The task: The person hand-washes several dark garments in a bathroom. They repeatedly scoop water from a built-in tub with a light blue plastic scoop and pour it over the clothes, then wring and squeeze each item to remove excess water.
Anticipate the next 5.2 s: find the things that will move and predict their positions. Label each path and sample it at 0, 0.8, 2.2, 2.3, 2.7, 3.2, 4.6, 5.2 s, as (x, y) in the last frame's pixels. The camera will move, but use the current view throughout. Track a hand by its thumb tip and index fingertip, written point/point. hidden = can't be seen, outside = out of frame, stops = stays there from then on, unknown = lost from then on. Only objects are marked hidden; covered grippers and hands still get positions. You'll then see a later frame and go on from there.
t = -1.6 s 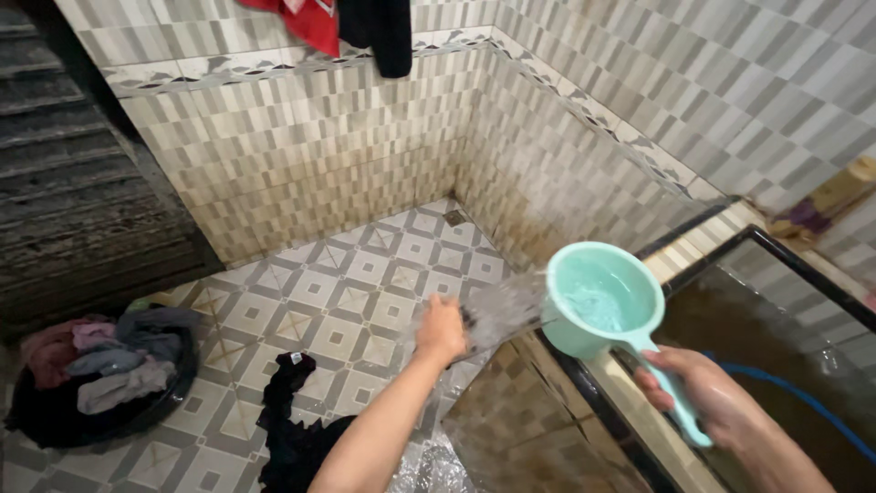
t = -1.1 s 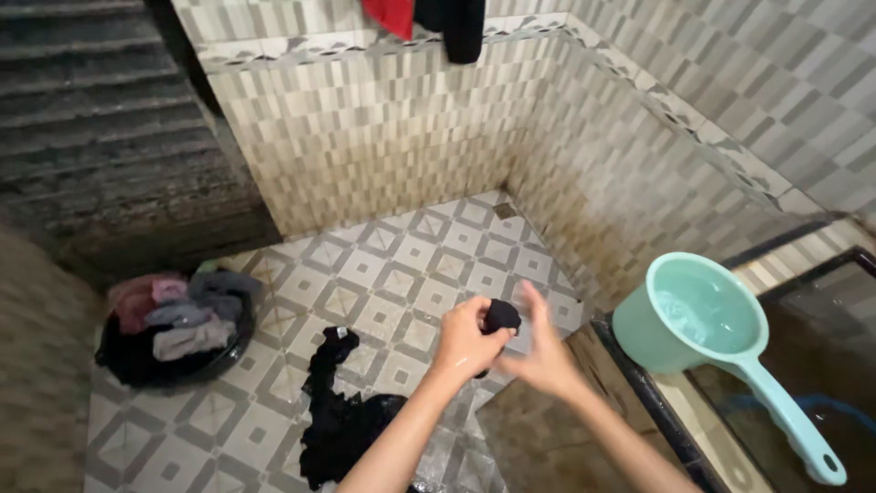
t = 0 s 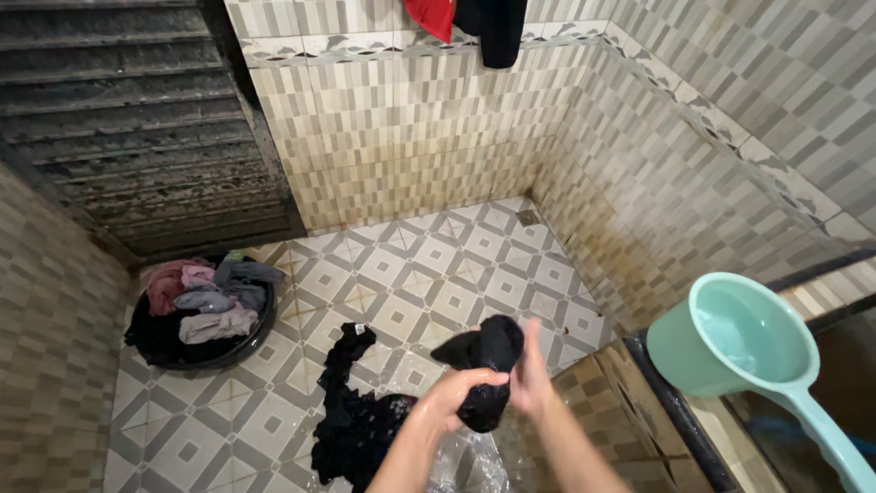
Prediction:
small black garment: (486, 366) (485, 391) (196, 311) stops
black garment with white tag: (346, 355) (346, 355) (346, 355) (346, 355) (346, 355) (346, 355) (370, 387) (446, 326)
left hand: (504, 373)/(507, 364) (508, 403)/(491, 402) (317, 482)/(306, 491) (327, 475)/(318, 482) (392, 461)/(370, 460) (394, 484)/(374, 486) (400, 469)/(386, 468) (405, 392)/(391, 364)
right hand: (521, 325)/(483, 330) (471, 356)/(476, 350) (347, 366)/(350, 361) (387, 407)/(392, 405) (444, 466)/(450, 448) (362, 446)/(373, 428) (401, 382)/(399, 377) (535, 270)/(530, 264)

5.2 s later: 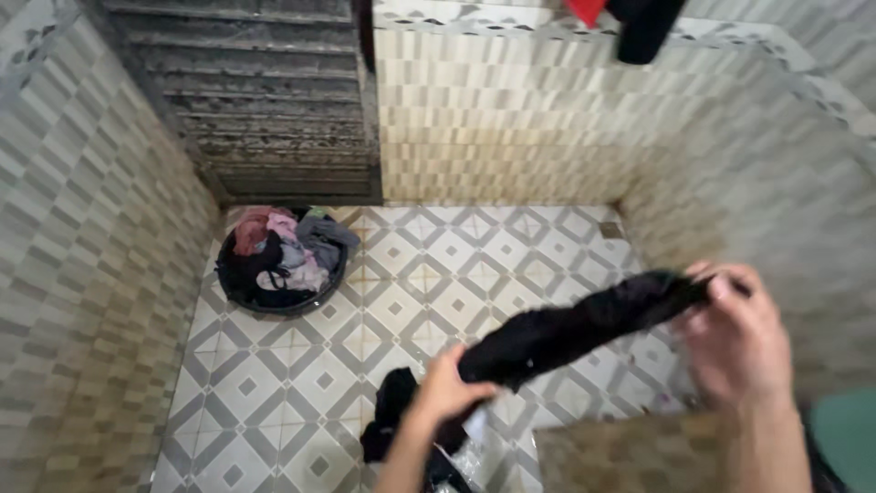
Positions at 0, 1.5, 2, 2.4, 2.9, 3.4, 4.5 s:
black garment with white tag: (568, 333) (621, 437) (533, 398) (511, 346) (524, 336) (541, 313) (607, 370)
left hand: (486, 392)/(474, 357) (562, 359)/(556, 346) (536, 349)/(539, 340) (572, 271)/(566, 256) (570, 220)/(556, 205) (433, 181)/(423, 173) (559, 282)/(560, 290)
right hand: (718, 290)/(709, 280) (604, 344)/(597, 346) (735, 371)/(731, 364) (552, 405)/(561, 361) (517, 386)/(510, 365) (661, 370)/(656, 332) (669, 372)/(682, 327)

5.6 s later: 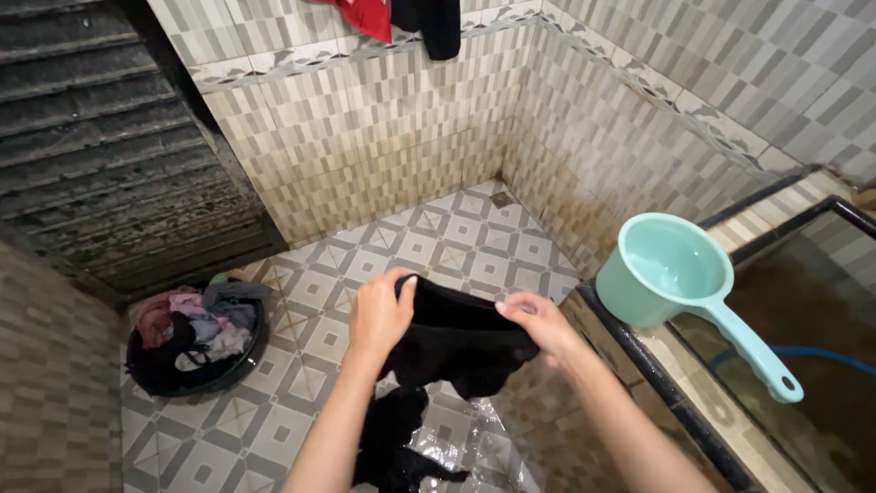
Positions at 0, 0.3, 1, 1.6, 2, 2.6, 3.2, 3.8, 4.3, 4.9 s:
light blue plastic scoop: (671, 275) (671, 275) (603, 221) (443, 207) (443, 233) (815, 270) (825, 391) (532, 204) (430, 233) (415, 250)
black garment with white tag: (456, 342) (491, 358) (505, 332) (444, 329) (421, 333) (517, 346) (521, 373) (462, 341) (416, 354) (406, 365)
left hand: (416, 283)/(412, 278) (505, 318)/(504, 298) (522, 302)/(523, 288) (453, 284)/(453, 279) (440, 289)/(435, 281) (525, 307)/(519, 300) (534, 337)/(531, 329) (465, 301)/(466, 291) (425, 328)/(424, 318) (410, 325)/(401, 317)
right hand: (500, 308)/(503, 312) (498, 295)/(502, 293) (611, 264)/(596, 282) (451, 250)/(466, 255) (455, 285)/(483, 290) (785, 336)/(816, 337) (830, 418)/(805, 435) (523, 239)/(515, 255) (428, 274)/(437, 293) (424, 299)/(440, 297)

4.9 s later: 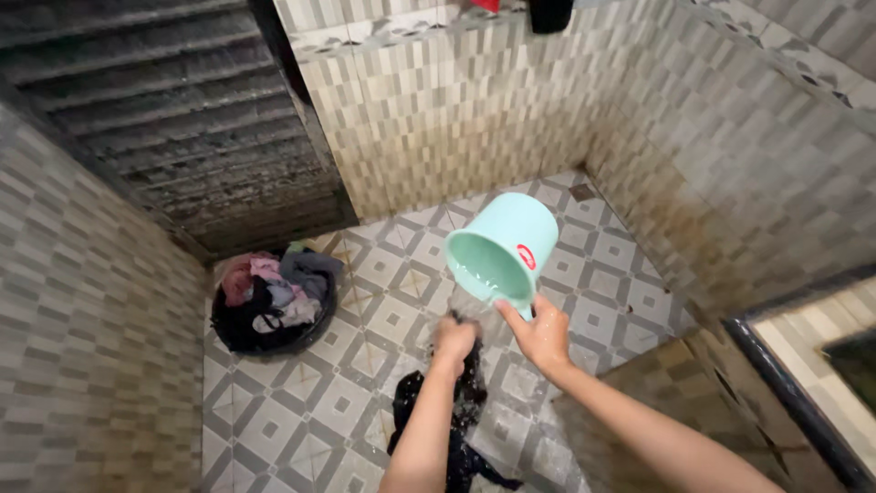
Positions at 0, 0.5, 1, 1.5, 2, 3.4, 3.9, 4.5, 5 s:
light blue plastic scoop: (502, 253) (843, 226) outside outside (640, 247) (569, 243) outside outside (675, 239)
black garment with white tag: (467, 367) (532, 339) (594, 366) (583, 362) (517, 367) (509, 344) (577, 352) (592, 369) (532, 380)
left hand: (477, 326)/(467, 313) (548, 306)/(540, 290) (613, 326)/(604, 316) (605, 318)/(594, 303) (533, 333)/(529, 323) (519, 312)/(516, 301) (594, 309)/(587, 295) (611, 327)/(607, 317) (550, 338)/(550, 324)
right hand: (501, 305)/(517, 303) (773, 321)/(793, 313) outside outside (659, 289)/(618, 306) (585, 308)/(601, 292) outside outside (674, 280)/(648, 293)

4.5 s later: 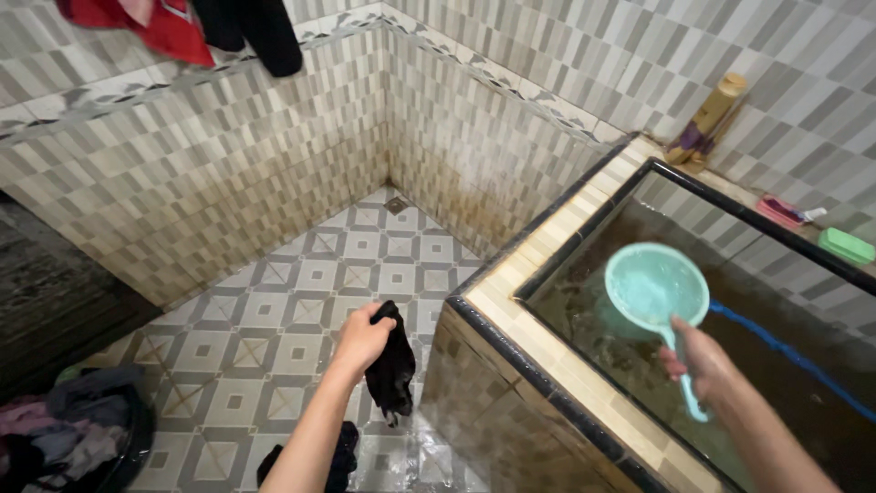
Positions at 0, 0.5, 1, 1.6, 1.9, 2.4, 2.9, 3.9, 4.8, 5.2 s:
light blue plastic scoop: (657, 293) (379, 232) (252, 323) (294, 266) (597, 194) (638, 338) (538, 230) (254, 334) (490, 251) (478, 250)
black garment with white tag: (390, 363) (352, 397) (302, 436) (321, 397) (360, 364) (410, 369) (388, 371) (300, 427) (332, 383) (357, 345)
left hand: (391, 320)/(390, 312) (353, 351)/(354, 339) (302, 393)/(301, 396) (323, 354)/(322, 353) (360, 320)/(359, 322) (414, 321)/(414, 326) (392, 328)/(388, 329) (301, 398)/(294, 393) (327, 347)/(324, 340) (346, 330)/(333, 317)
right hand: (676, 318)/(664, 339) (398, 263)/(392, 281) (279, 356)/(300, 361) (341, 313)/(357, 301) (596, 262)/(624, 264) (667, 352)/(658, 380) (582, 266)/(565, 292) (295, 372)/(319, 364) (543, 267)/(570, 264) (347, 392)/(358, 335)

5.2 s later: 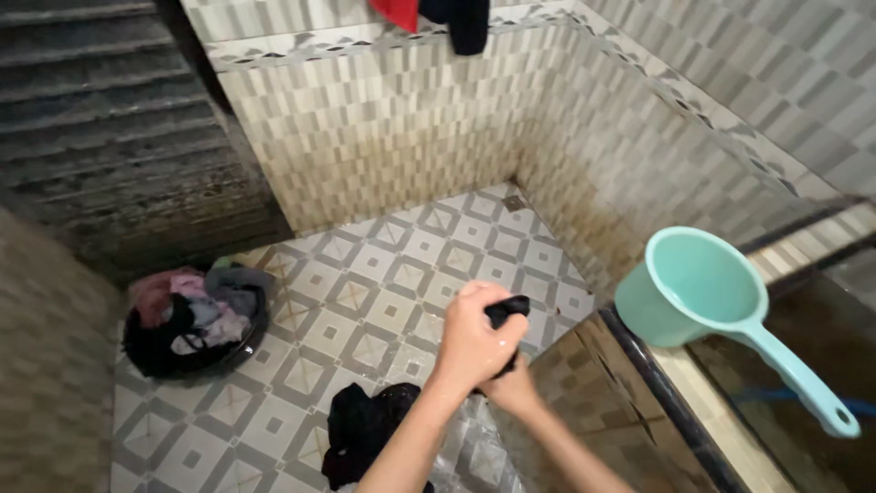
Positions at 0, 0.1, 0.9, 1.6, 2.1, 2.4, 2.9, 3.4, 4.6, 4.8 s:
black garment with white tag: (502, 333) (466, 320) (457, 345) (463, 359) (466, 334) (492, 333) (486, 336) (473, 369) (204, 285) (163, 307)
left hand: (511, 317)/(497, 300) (479, 302)/(436, 279) (457, 337)/(481, 348) (482, 402)/(478, 400) (435, 382)/(418, 352) (498, 384)/(451, 345) (480, 318)/(464, 317) (550, 449)/(540, 444) (262, 491)/(279, 484) outside
right hand: (471, 371)/(494, 321) (459, 332)/(463, 320) (471, 298)/(453, 312) (448, 343)/(451, 330) (509, 334)/(503, 294) (493, 296)/(509, 282) (507, 286)/(500, 290) (455, 371)/(453, 356) (240, 268)/(284, 265) (250, 322)/(268, 308)

